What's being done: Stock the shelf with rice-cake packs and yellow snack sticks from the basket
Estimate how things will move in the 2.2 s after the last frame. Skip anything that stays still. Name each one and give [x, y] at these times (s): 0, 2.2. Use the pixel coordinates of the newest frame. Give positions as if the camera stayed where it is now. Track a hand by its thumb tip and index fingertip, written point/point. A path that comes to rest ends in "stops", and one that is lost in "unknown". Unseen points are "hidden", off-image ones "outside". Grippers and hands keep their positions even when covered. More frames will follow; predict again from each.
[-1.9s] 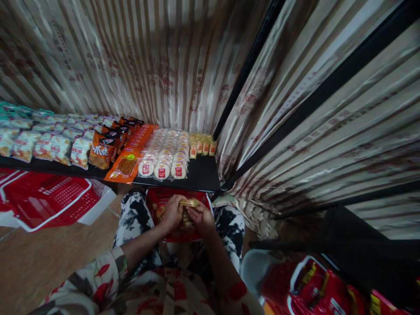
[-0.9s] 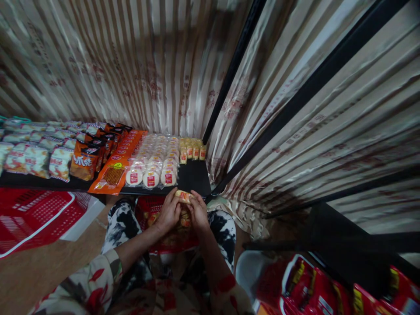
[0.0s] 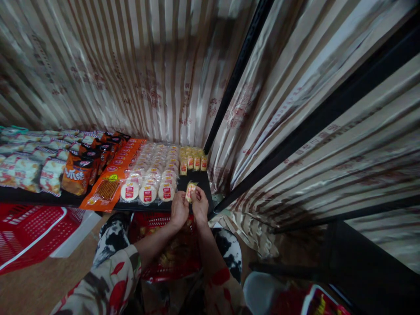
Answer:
yellow snack stick pack: [191, 191] [191, 165]
left hand: [185, 200]/[187, 197] [189, 175]/[186, 169]

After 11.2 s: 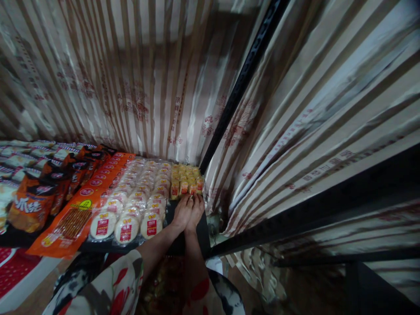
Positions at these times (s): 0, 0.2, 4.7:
left hand: [195, 202]/[199, 194] [190, 201]/[196, 197] outside/[150, 295]

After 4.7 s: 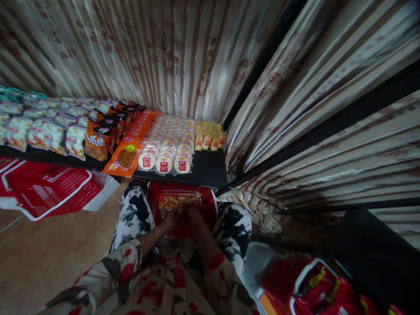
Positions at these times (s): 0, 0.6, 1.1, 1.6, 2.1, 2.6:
yellow snack stick pack: hidden [179, 206] [182, 204] [189, 197] [194, 190] [199, 183]
left hand: [180, 220]/[182, 211] [180, 213]/[179, 210] [181, 210]/[181, 206] unknown

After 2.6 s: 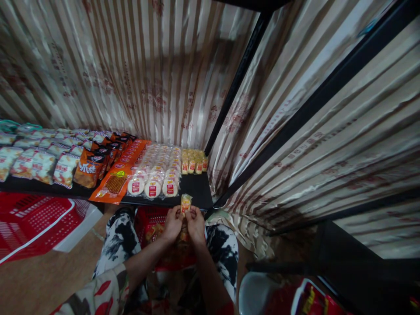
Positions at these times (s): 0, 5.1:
yellow snack stick pack: [186, 205] [186, 171]
left hand: [182, 214]/[183, 208] [199, 180]/[200, 172]
right hand: [187, 211]/[187, 209] [191, 183]/[190, 174]

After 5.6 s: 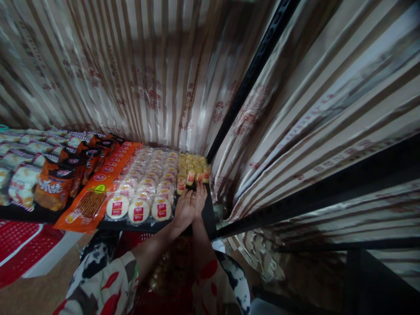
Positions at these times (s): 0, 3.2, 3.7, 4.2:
left hand: [193, 197]/[193, 192] [149, 268]/[149, 257] [148, 277]/[151, 258] unknown
right hand: [196, 194]/[198, 181] [165, 261]/[163, 252] [166, 263]/[164, 255] [160, 278]/[156, 260]

